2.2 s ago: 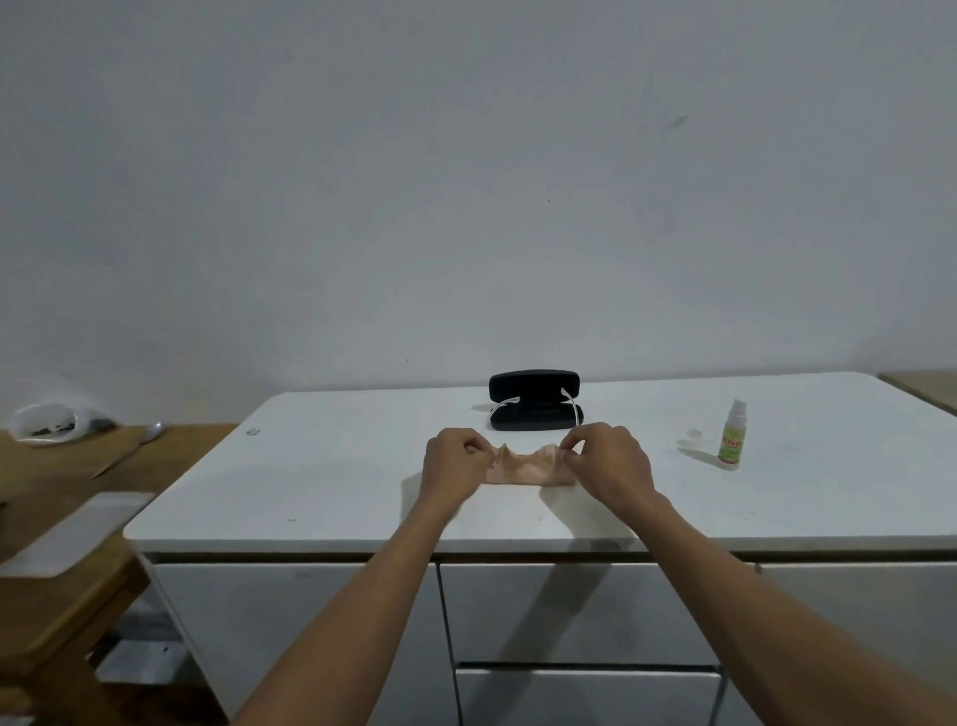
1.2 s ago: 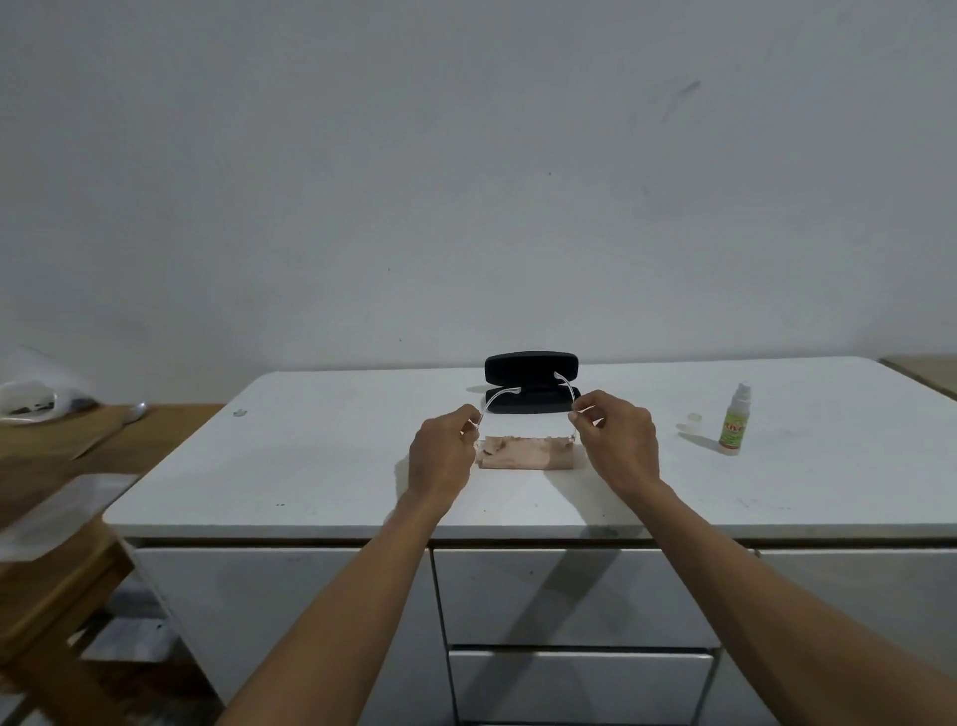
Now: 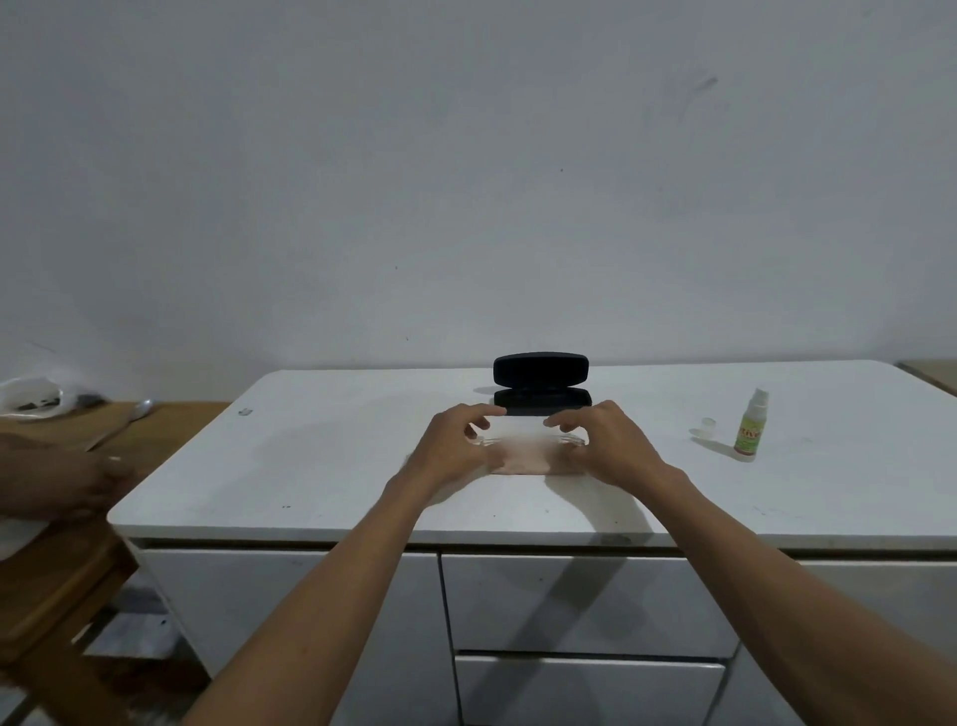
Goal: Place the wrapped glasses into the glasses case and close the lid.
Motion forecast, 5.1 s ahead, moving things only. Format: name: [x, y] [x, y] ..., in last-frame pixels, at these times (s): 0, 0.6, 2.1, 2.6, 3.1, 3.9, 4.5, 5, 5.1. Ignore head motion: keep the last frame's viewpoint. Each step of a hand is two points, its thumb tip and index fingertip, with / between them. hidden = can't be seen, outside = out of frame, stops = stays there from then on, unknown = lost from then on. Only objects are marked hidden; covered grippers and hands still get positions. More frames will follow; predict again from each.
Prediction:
beige cleaning cloth: [526, 460] [532, 458] [540, 396] stops
clear-framed glasses: [526, 442] [532, 443] [540, 386] stops
left hand: [512, 447]/[506, 413] [507, 470]/[514, 437] [511, 400]/[518, 381] [520, 407]/[522, 397] [517, 404]/[511, 407] [506, 402]/[508, 405] [502, 403]/[507, 402] [512, 346]/[513, 363] [515, 347]/[513, 372]
right hand: [554, 449]/[546, 426] [553, 465]/[545, 427] [564, 400]/[551, 386] [572, 406]/[571, 400] [580, 401]/[570, 405] [585, 399]/[580, 401] [593, 401]/[582, 397] [569, 349]/[570, 356] [570, 353]/[573, 365]

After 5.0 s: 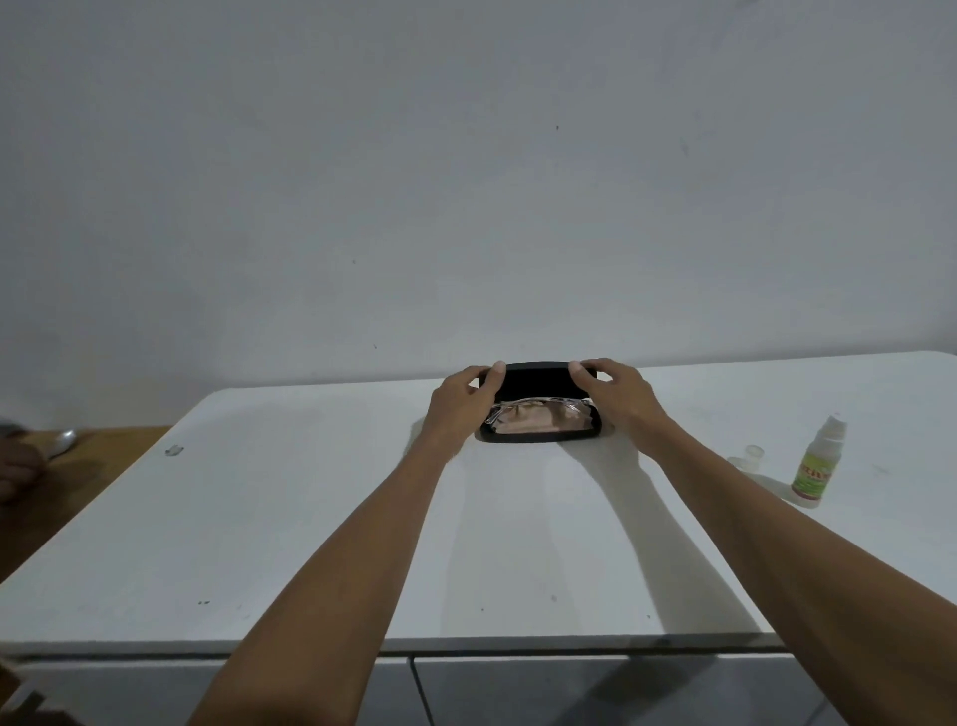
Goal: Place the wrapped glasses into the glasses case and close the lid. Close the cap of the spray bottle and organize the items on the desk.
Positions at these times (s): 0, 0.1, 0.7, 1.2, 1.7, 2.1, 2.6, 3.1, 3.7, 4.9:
black glasses case: [538, 398] [538, 402] [539, 419] [537, 413] [522, 376] stops
clear spray bottle cap: [752, 457] [752, 457] [752, 457] [752, 457] [752, 457] [752, 457] [752, 457] [756, 452] [802, 394] [822, 415]
left hand: [501, 358]/[502, 377] [504, 360]/[502, 389] [501, 446]/[499, 409] [509, 436]/[497, 413] [500, 395]/[488, 375] [503, 391]/[492, 366] [701, 435]/[682, 409] [756, 464]/[766, 434] [811, 404]/[803, 401] [708, 441]/[684, 402]
right hand: [573, 359]/[573, 365] [574, 364]/[578, 377] [581, 433]/[587, 416] [565, 436]/[587, 411] [546, 391]/[563, 372] [562, 390]/[564, 367] [730, 367]/[731, 320] [824, 455]/[847, 423] [804, 459]/[818, 448] [800, 459]/[814, 446]

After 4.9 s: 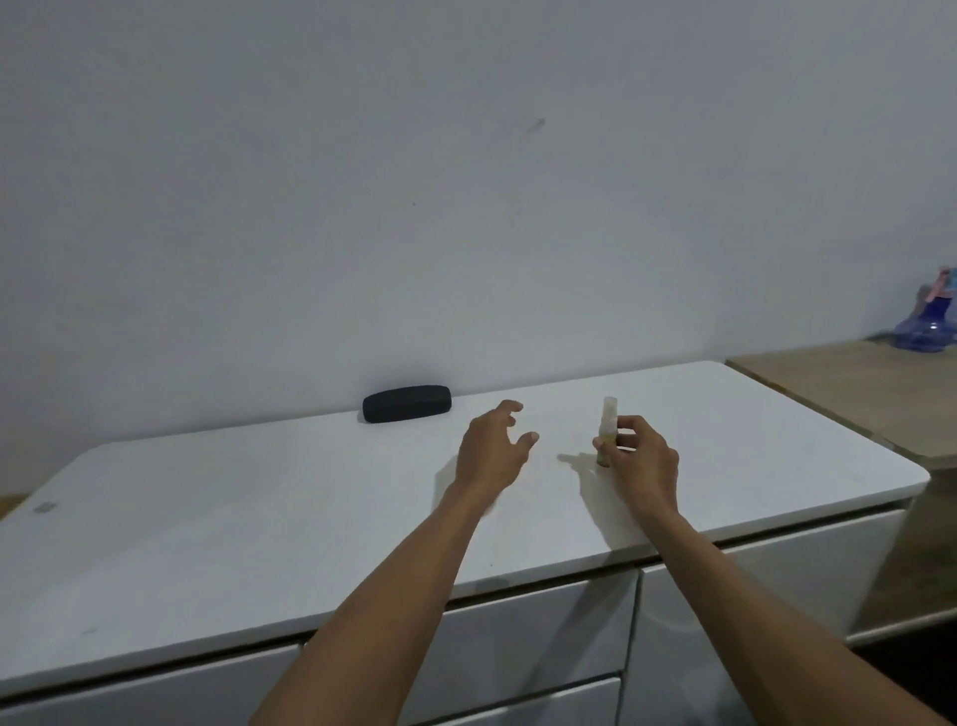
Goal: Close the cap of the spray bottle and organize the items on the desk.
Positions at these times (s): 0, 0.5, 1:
small spray bottle with green label: [607, 434] [565, 427] [471, 385]
clear spray bottle cap: [610, 406] [566, 400] [470, 362]
left hand: [536, 433]/[522, 407] [450, 451]/[416, 448] [457, 446]/[415, 426]
right hand: [598, 438]/[607, 429] [557, 429]/[564, 420] [461, 384]/[471, 377]

